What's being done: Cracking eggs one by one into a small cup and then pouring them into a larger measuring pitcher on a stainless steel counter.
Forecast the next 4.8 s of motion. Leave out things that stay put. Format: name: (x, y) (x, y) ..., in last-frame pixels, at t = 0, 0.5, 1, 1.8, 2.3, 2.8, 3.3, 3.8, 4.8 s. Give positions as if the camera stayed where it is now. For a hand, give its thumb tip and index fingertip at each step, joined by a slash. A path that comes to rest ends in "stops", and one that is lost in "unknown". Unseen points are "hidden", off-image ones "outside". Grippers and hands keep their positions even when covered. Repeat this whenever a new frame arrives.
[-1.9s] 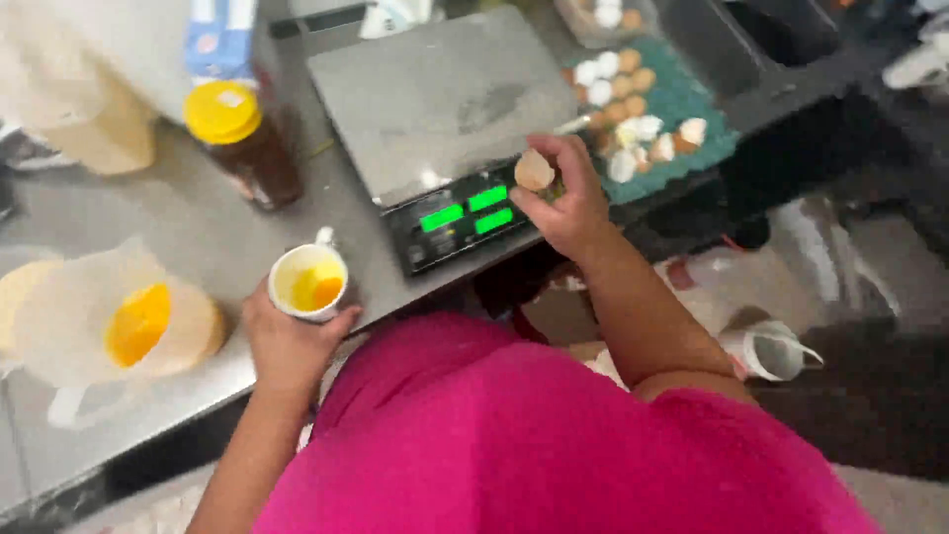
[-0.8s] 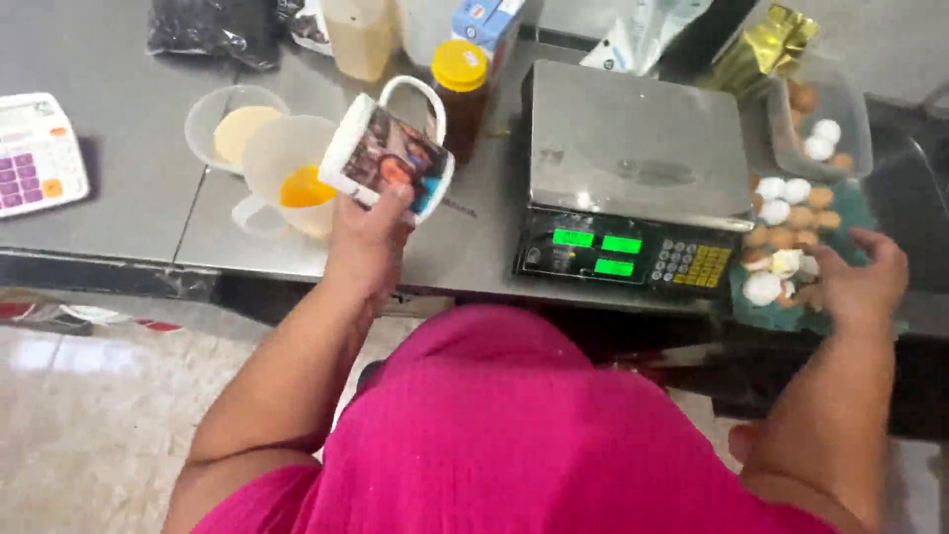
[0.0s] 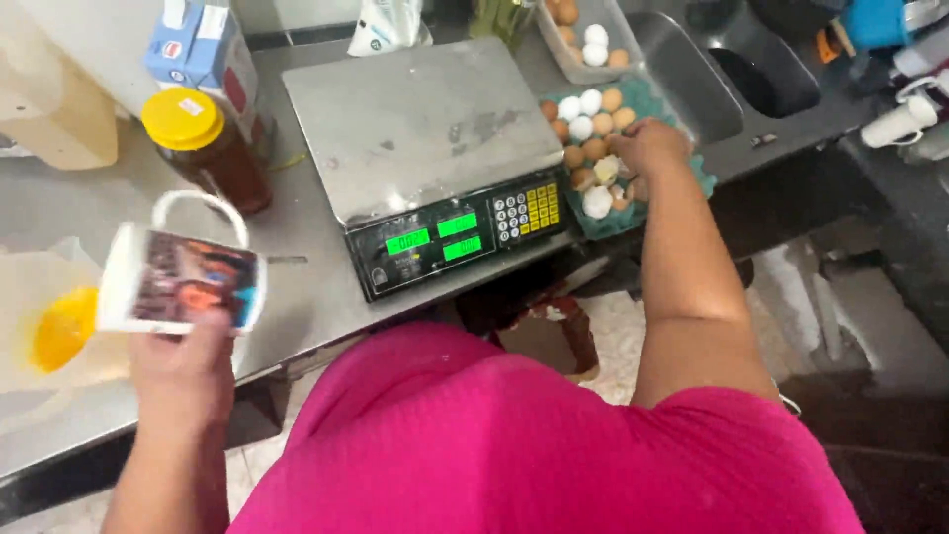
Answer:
white mug with photo print: (184, 282) (266, 296) (264, 296) (246, 317) (199, 369) stops
brown egg: (617, 142) (627, 114) (640, 78) (313, 284) (300, 267) (280, 274) (265, 281) (266, 283) (279, 282)
left hand: (221, 305)/(195, 261) (312, 326)/(237, 285) (318, 333)/(234, 272) (317, 338)/(254, 284) (284, 317)/(251, 269) (281, 291)/(260, 274) (264, 294)/(250, 283) (261, 297)/(249, 285) (286, 301)/(258, 275)
right hand: (607, 138)/(629, 138) (587, 134)/(620, 157) (647, 85)/(645, 76) (321, 306)/(307, 266) (317, 276)/(299, 240) (293, 292)/(279, 249) (284, 295)/(251, 259) (286, 298)/(257, 258) (295, 288)/(270, 263)

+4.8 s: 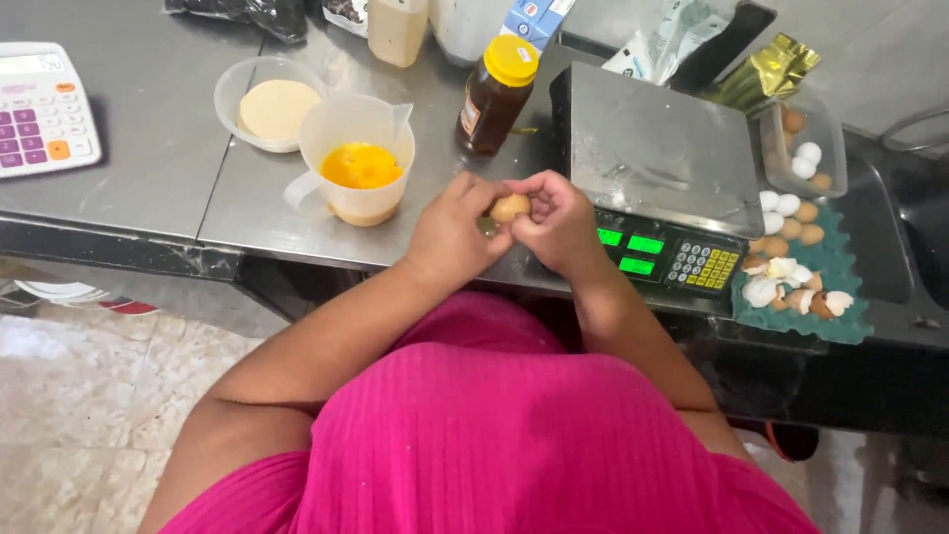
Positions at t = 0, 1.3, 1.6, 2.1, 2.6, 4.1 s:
brown egg: (510, 208) (503, 198) (502, 198) (507, 185) (520, 202) hidden
left hand: (508, 225)/(509, 193) (495, 213)/(494, 183) (484, 211)/(491, 180) (495, 202)/(491, 167) (497, 255)/(472, 184) (511, 255)/(471, 180)
right hand: (515, 220)/(510, 190) (511, 214)/(506, 182) (521, 212)/(513, 182) (511, 215)/(514, 163) (501, 227)/(506, 170) (802, 241)/(811, 233)

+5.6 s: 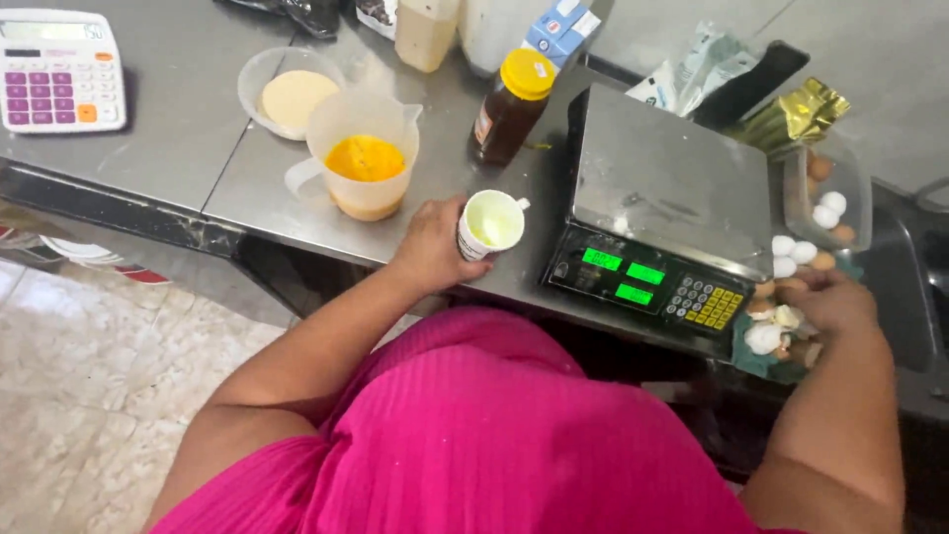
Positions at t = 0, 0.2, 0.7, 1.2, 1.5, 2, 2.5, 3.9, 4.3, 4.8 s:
brown egg: (793, 286) (872, 267) (551, 249) (537, 228) (534, 213) (510, 207) (503, 207) (716, 234) (827, 273) hidden
left hand: (490, 266)/(471, 203) (489, 279)/(474, 209) (489, 277)/(481, 204) (486, 278)/(484, 204) (490, 277)/(477, 184) (513, 224)/(516, 194) (511, 219)/(509, 191) (491, 269)/(471, 186) (498, 274)/(476, 208) (511, 252)/(483, 188)
right hand: (778, 284)/(800, 282) (870, 281)/(889, 257) (558, 273)/(560, 229) (528, 249)/(538, 212) (544, 237)/(548, 195) (507, 237)/(529, 194) (504, 223)/(519, 193) (691, 251)/(717, 213) (813, 270)/(836, 269) (768, 299)/(773, 291)

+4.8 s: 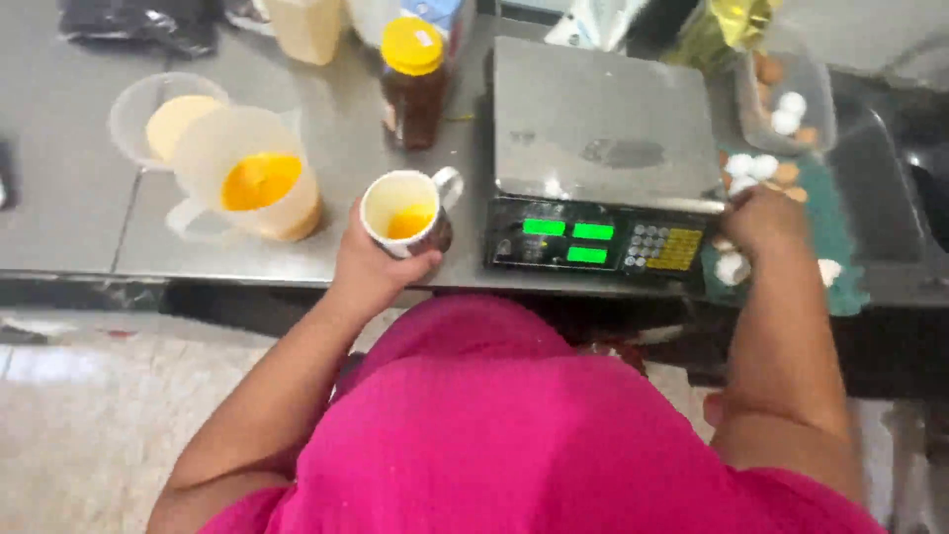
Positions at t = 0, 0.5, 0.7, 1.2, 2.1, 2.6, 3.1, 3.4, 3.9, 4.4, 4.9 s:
white mug with photo print: (405, 214) (281, 136) (268, 140) (416, 208) (412, 226) (402, 243) stops
brown egg: hidden hidden hidden (618, 202) (456, 215) (425, 203) (422, 201) (425, 204) (423, 209) (420, 207) (413, 203)
left hand: (434, 252)/(390, 191) (275, 147)/(298, 109) (236, 149)/(290, 100) (434, 258)/(398, 185) (424, 285)/(393, 209) (414, 221)/(413, 187) (413, 212)/(412, 181) (412, 215)/(413, 181) (413, 225)/(409, 191) (410, 221)/(405, 192) (394, 218)/(399, 189)
right hand: (725, 232)/(730, 223) (740, 202)/(756, 200) (758, 189)/(774, 195) (613, 221)/(627, 178) (444, 235)/(447, 185) (422, 225)/(428, 187) (419, 218)/(428, 180) (423, 228)/(430, 185) (426, 231)/(425, 190) (422, 228)/(415, 188) (436, 215)/(399, 184)

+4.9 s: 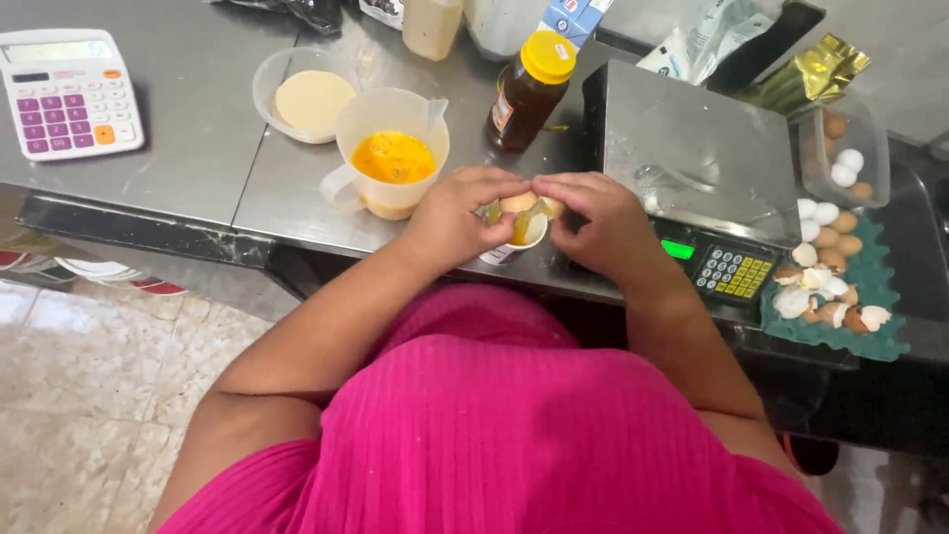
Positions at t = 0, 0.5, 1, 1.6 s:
brown egg: (528, 202) (538, 189) (806, 201) (856, 231)
left hand: (516, 213)/(532, 186) (533, 203)/(523, 176) (515, 260)/(487, 180) (524, 257)/(491, 199)
right hand: (555, 215)/(533, 182) (523, 220)/(545, 153) (780, 211)/(823, 175) (826, 239)/(849, 225)

